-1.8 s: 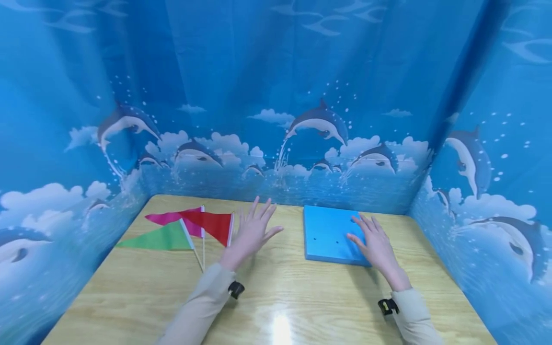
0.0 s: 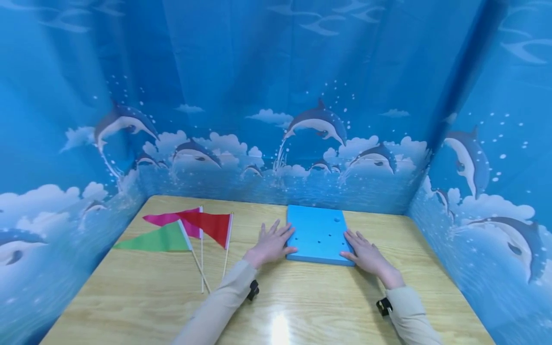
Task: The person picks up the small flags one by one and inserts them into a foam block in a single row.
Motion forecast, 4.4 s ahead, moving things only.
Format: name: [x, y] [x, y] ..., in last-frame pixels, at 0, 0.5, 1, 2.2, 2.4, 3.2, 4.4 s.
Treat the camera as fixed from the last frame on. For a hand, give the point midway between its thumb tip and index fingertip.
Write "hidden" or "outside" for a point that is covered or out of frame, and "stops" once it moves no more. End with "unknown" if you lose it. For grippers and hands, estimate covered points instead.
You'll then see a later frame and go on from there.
blue foam block: [318, 234] [306, 235] [296, 239] [285, 256] stops
red flag: [217, 226] [217, 226] [217, 226] [217, 226] [217, 226] [217, 226] [224, 211]
right hand: [342, 243] [330, 244] unknown

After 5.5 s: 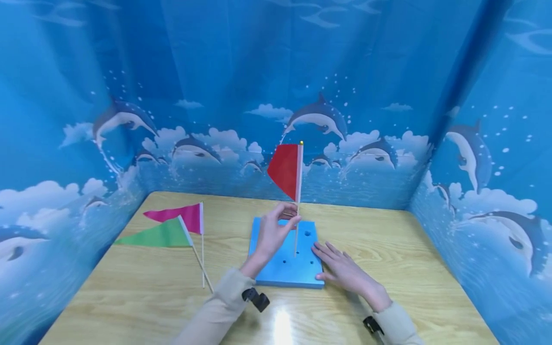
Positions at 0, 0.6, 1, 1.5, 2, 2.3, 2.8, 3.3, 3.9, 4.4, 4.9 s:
red flag: [287, 171] [314, 191] [310, 199] stops
green flag: [166, 235] [166, 235] [166, 235] [166, 235] [166, 235] [166, 235] [166, 235] [166, 235] [169, 233] [176, 229] [182, 222]
left hand: [299, 213] [319, 227] [317, 232] [318, 232] [319, 231] [300, 223] [233, 208] [197, 233] [195, 258] [192, 258] [194, 246]

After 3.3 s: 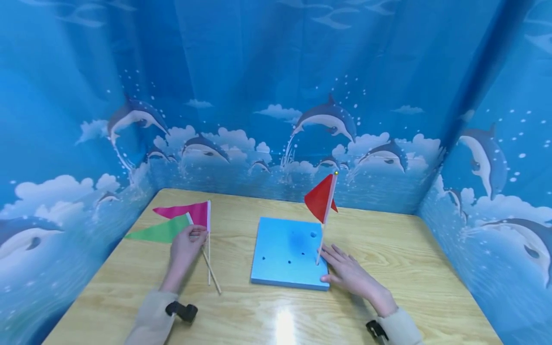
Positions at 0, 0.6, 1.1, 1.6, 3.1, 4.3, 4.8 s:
green flag: [172, 229] [178, 229] [184, 226] [190, 219] [285, 180] [288, 195] [288, 195]
left hand: [204, 231] [202, 255] [199, 255] [201, 243] [293, 218] [295, 230] [294, 229]

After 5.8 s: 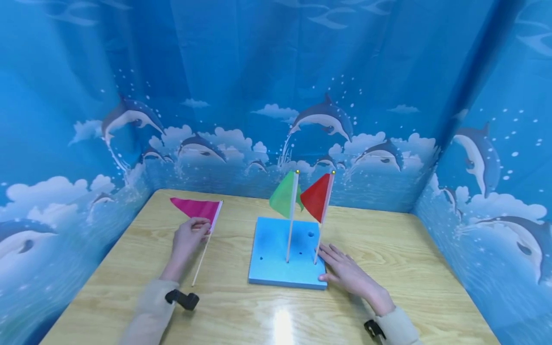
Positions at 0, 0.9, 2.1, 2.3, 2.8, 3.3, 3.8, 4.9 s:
pink flag: [203, 210] [206, 212] [234, 171] [239, 169] [254, 180] [255, 185] [256, 191] [260, 192]
left hand: [208, 223] [204, 250] [236, 214] [248, 213] [263, 222] [263, 226] [265, 230] [268, 230]

